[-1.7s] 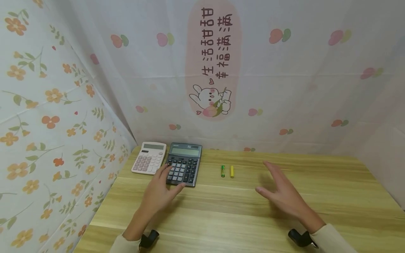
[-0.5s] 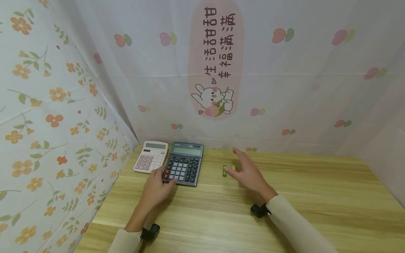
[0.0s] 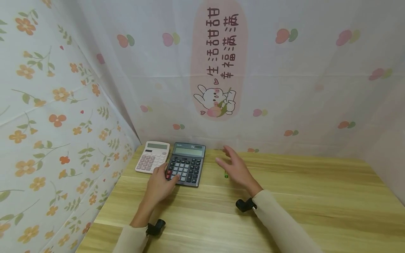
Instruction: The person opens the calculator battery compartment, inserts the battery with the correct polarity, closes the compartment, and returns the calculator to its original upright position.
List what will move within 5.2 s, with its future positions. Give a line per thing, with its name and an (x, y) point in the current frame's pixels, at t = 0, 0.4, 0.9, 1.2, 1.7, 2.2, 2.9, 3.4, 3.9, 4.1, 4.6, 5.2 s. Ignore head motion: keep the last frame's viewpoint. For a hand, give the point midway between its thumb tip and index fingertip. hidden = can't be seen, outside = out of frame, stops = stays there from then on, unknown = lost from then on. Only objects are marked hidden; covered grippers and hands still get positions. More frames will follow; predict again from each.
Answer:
large dark gray calculator: (186, 164) (186, 164) (186, 164) (186, 164) (185, 165) (186, 165) (187, 170) (189, 176) (193, 184) (195, 187) (202, 195) (212, 202)
left hand: (174, 169) (174, 170) (173, 170) (173, 170) (174, 170) (175, 170) (174, 175) (175, 183) (180, 191) (183, 195) (189, 199) (198, 203)
right hand: (222, 151) (218, 148) (212, 145) (210, 145) (207, 147) (206, 149) (207, 153) (210, 157) (212, 162) (214, 165) (221, 171) (232, 176)

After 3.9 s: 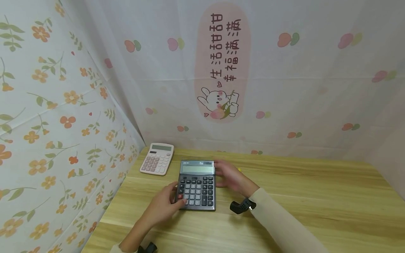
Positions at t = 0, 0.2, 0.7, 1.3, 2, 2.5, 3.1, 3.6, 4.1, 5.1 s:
large dark gray calculator: (197, 185) (199, 188) (205, 196) (215, 202) (226, 208) (234, 211) (243, 214) (247, 214) stops
left hand: (184, 192) (187, 195) (193, 199) (202, 204) (213, 210) (221, 214) (229, 216) (233, 215) (232, 215) (230, 228)
right hand: (216, 164) (217, 166) (224, 173) (235, 177) (246, 183) (256, 186) (265, 188) (270, 187) (271, 185) (261, 185)

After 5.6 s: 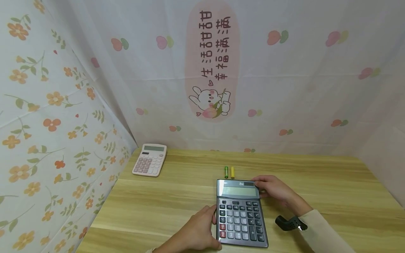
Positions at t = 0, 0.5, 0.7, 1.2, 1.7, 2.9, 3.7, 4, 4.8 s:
large dark gray calculator: (240, 212) (240, 212) (240, 212) (240, 210) (238, 206) (237, 203) (240, 198) (242, 198) (245, 201)
left hand: (224, 231) (223, 228) (222, 226) (222, 223) (220, 220) (219, 212) (226, 209) (229, 210) (224, 215)
right hand: (255, 184) (256, 184) (256, 184) (257, 185) (258, 186) (257, 190) (260, 191) (257, 189) (262, 196)

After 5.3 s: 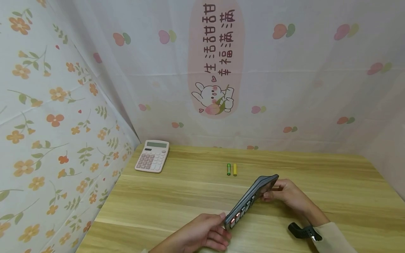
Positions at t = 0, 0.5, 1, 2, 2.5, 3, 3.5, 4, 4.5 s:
large dark gray calculator: (250, 200) (252, 202) (254, 207) (253, 212) (251, 210) (249, 209) (245, 208) (242, 208) (241, 206)
left hand: (230, 223) (234, 226) (232, 221) (228, 215) (225, 209) (224, 206) (220, 203) (220, 201) (219, 197)
right hand: (265, 195) (266, 194) (268, 190) (267, 191) (267, 189) (272, 182) (271, 184) (266, 191) (265, 191)

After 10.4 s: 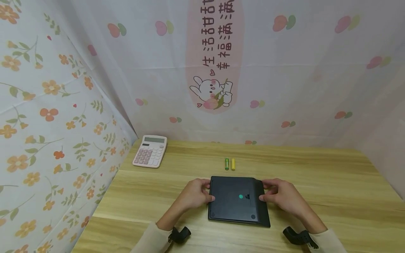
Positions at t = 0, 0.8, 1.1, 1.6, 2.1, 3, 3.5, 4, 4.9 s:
left hand: (215, 192) (215, 193) (215, 192) (215, 191) (215, 190) (215, 185) (222, 190) (227, 198) (227, 202)
right hand: (263, 190) (263, 190) (263, 190) (263, 189) (263, 188) (257, 193) (249, 201) (247, 204) (245, 203)

